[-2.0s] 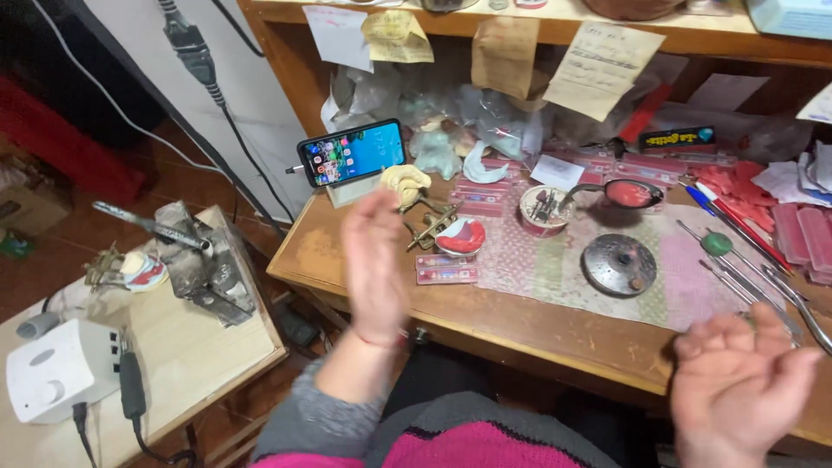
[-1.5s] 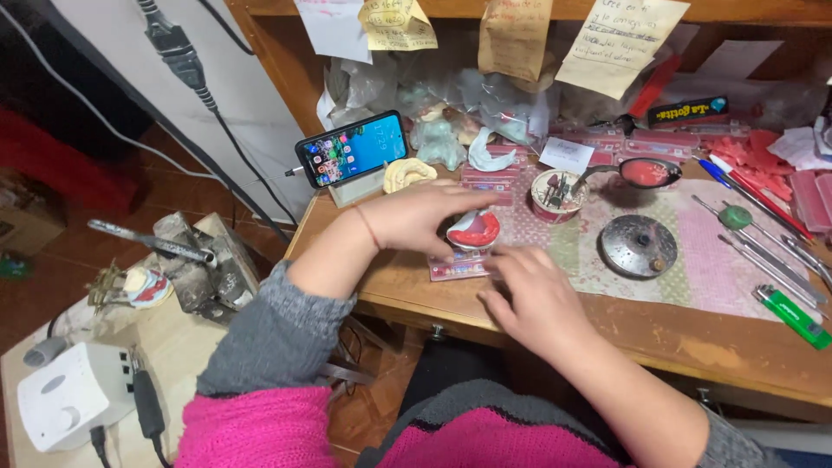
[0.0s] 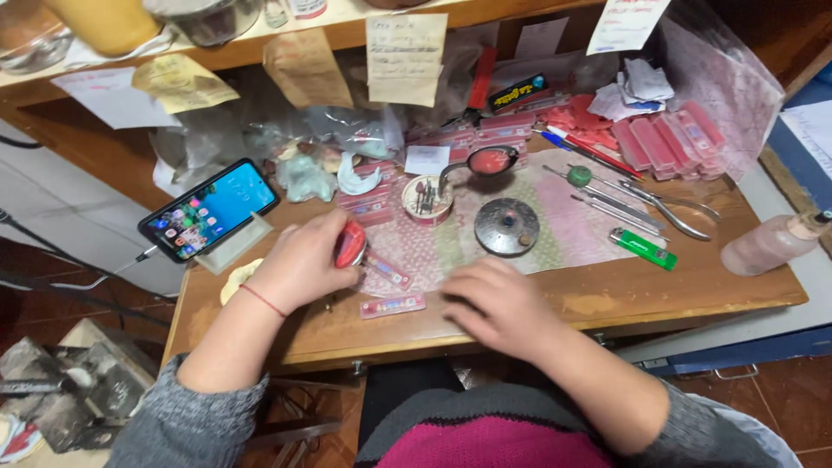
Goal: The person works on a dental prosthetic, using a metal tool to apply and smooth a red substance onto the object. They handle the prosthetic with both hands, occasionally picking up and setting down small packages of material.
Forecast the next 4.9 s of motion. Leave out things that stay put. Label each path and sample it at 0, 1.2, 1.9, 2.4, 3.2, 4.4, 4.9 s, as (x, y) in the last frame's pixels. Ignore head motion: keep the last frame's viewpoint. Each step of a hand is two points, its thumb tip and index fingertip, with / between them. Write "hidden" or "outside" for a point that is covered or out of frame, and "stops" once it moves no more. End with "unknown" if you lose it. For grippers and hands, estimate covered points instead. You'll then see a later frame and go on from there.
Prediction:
round metal alcohol burner: (507, 227) (496, 214) (489, 207) (482, 209) stops
small round green cap: (580, 175) (580, 175) (580, 175) (568, 173) (539, 161) stops
thin metal wax spatula: (618, 204) (618, 204) (618, 204) (618, 204) (618, 204) hidden (402, 287)
left hand: (356, 269)/(349, 227) (453, 232)/(444, 184) (451, 226)/(436, 187) (457, 261)/(450, 187) (371, 384)/(364, 365) (261, 355)/(249, 345) (351, 328)/(355, 303)
right hand: (448, 312)/(448, 283) (517, 231)/(541, 225) (519, 220)/(541, 219) (561, 180)/(587, 161) (599, 166)/(608, 164) unknown

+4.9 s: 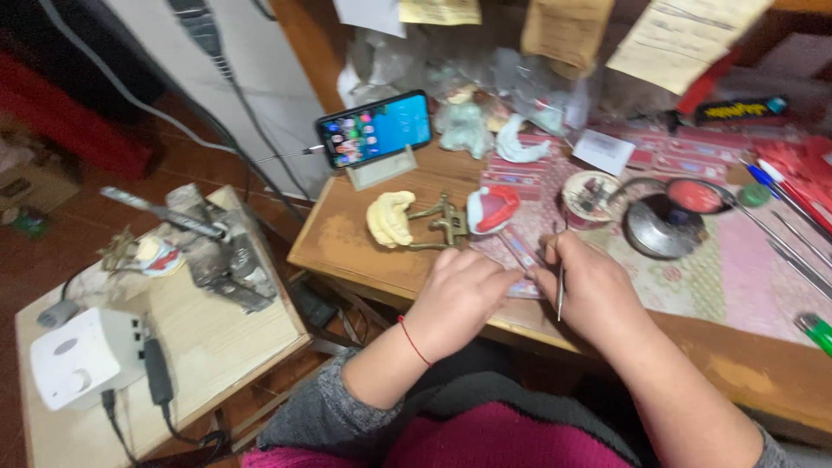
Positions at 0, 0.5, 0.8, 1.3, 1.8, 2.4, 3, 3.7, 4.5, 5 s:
red wax denture model on brass articulator arm: (491, 208) (491, 208) (491, 208) (491, 208) (491, 208) (494, 209) (495, 182) (551, 262) (298, 274) (382, 260)
yellow plaster cast on brass articulator frame: (391, 218) (391, 218) (391, 218) (391, 218) (391, 218) (401, 225) (445, 252) (579, 340) (453, 231) (452, 217)
small pink packet of teeth: (519, 250) (495, 318) (464, 333) (352, 249) (383, 195) (387, 202) (391, 210) stops
small pink packet of teeth: (524, 290) (472, 294) (457, 302) (335, 230) (374, 193) (379, 194) stops
thin metal wax spatula: (560, 276) (549, 353) (496, 338) (522, 316) (565, 311) (583, 322) (589, 317) (639, 283) hidden hidden
left hand: (499, 296)/(514, 273) (451, 312)/(454, 283) (448, 325)/(449, 295) (344, 253)/(334, 233) (374, 201)/(368, 188) (510, 205)/(519, 176) (503, 201)/(525, 183) (589, 289)/(566, 238) (265, 283)/(279, 255) (364, 249)/(375, 235)
right hand: (537, 273)/(560, 259) (521, 326)/(530, 309) (481, 348)/(481, 331) (477, 323)/(510, 307) (527, 305)/(559, 303) (547, 309)/(576, 313) (551, 311)/(579, 312) (616, 266)/(604, 265) (471, 158)/(483, 155) (497, 174)/(505, 169)

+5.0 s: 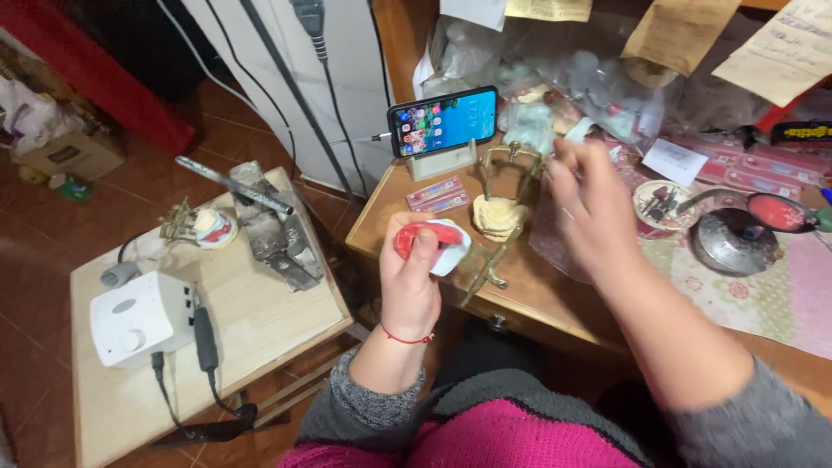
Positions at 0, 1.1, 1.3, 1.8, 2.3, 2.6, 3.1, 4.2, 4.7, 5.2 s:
red wax denture model on brass articulator arm: (432, 244) (690, 322) (702, 325) (717, 339) (734, 352) (726, 348) (714, 330) (615, 257) (629, 245) (670, 236)
thin metal wax spatula: hidden outside (819, 380) (829, 385) (828, 386) (793, 370) (797, 362) outside (819, 289) (802, 263)
left hand: (422, 230)/(428, 219) (680, 334)/(677, 284) (689, 335)/(680, 281) (708, 364)/(718, 299) (728, 397)/(765, 315) (729, 400)/(768, 313) (708, 379)/(726, 285) (603, 276)/(603, 227) (617, 259)/(612, 216) (656, 269)/(654, 198)
right hand: (556, 171)/(565, 167) (816, 332)/outside (752, 380)/(788, 327) (751, 372)/(811, 364) (762, 381)/(812, 366) (751, 364)/(778, 347) (749, 356)/(777, 339) outside/(821, 336) (806, 268)/(795, 270) (808, 258)/(793, 248)

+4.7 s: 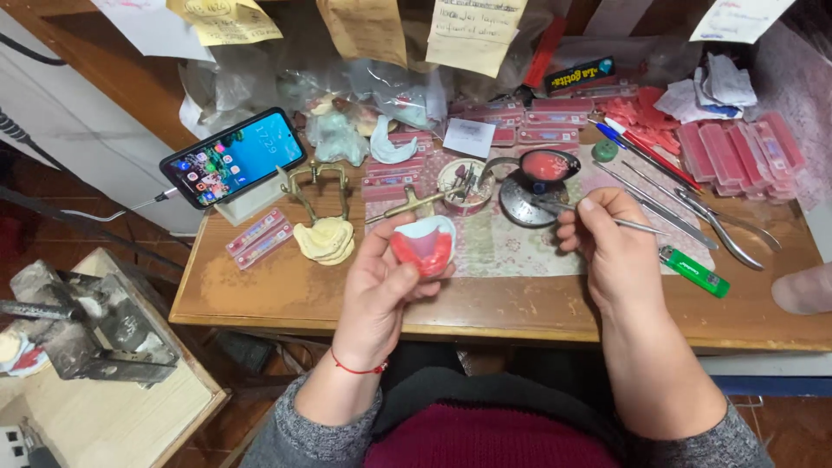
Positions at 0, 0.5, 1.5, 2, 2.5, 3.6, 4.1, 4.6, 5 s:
red wax denture model on brass articulator arm: (424, 246) (462, 222) (461, 242) (467, 244) stops
thin metal wax spatula: (603, 217) (587, 198) (593, 200) (597, 200) (598, 201) (599, 202) (601, 205) (598, 199) (596, 199)
left hand: (411, 267)/(411, 218) (461, 257)/(441, 189) (462, 262)/(456, 208) (465, 266)/(459, 211) stops
right hand: (588, 203)/(583, 207) (589, 193)/(578, 187) (609, 189)/(583, 189) (608, 191)/(584, 188) (610, 190)/(582, 188) (611, 192)/(584, 190) (607, 196)/(581, 193) (615, 201)/(592, 206) (614, 204)/(590, 204)

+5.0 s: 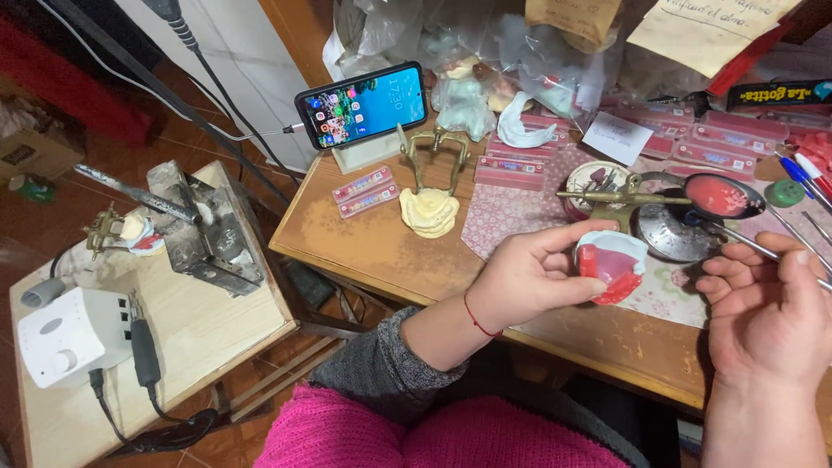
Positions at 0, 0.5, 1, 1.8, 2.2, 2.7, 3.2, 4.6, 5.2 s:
red wax denture model on brass articulator arm: (610, 265) (603, 268) (606, 268) (604, 268) (601, 266) (581, 322) (559, 311) stops
thin metal wax spatula: (774, 256) (783, 269) (784, 267) (783, 268) (784, 268) (777, 266) (775, 284) (820, 290) (825, 301)
left hand: (594, 289)/(610, 226) (594, 291)/(606, 231) (593, 289)/(604, 230) (593, 288)/(603, 228) (592, 288)/(602, 227) (569, 334)/(590, 286) (552, 326)/(558, 277) (411, 106)/(407, 72) (443, 176)/(448, 159)
right hand: (797, 270)/(761, 260) (807, 263)/(771, 247) (812, 264)/(775, 248) (808, 263)/(768, 247) (806, 261)/(766, 245) (804, 262)/(764, 247) (794, 280)/(765, 285) (822, 288)/(803, 279) (822, 295)/(800, 286)

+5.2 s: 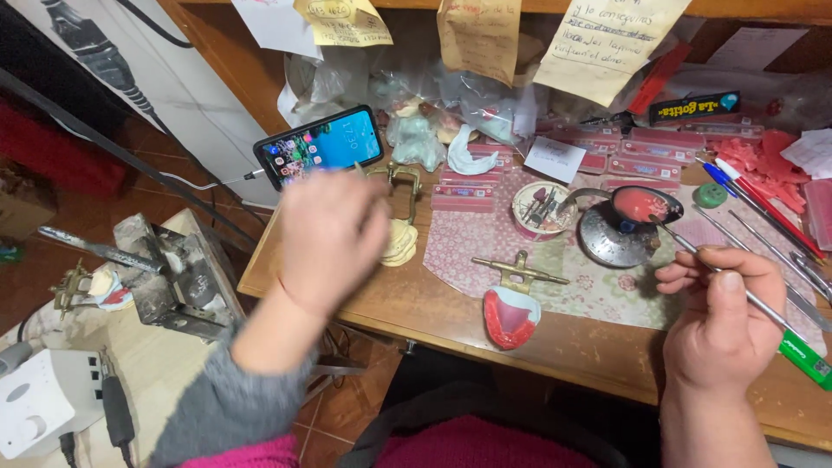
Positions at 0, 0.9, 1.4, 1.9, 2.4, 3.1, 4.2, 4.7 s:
red wax denture model on brass articulator arm: (511, 317) (519, 320) (537, 328) (540, 294) (538, 268) (546, 274) (539, 267) (540, 269)
thin metal wax spatula: (731, 282) (719, 277) (708, 254) (714, 254) (713, 256) stops
left hand: (383, 208)/(384, 193) (523, 344)/(497, 300) (539, 353)/(543, 286) (531, 308)/(546, 252) (540, 281)/(542, 230) (539, 293)/(547, 236) (531, 287)/(534, 233) (534, 289)/(536, 235)
right hand: (727, 278)/(711, 271) (718, 266)/(698, 259) (717, 242)/(686, 232) (724, 241)/(687, 232) (724, 243)/(687, 232) stops

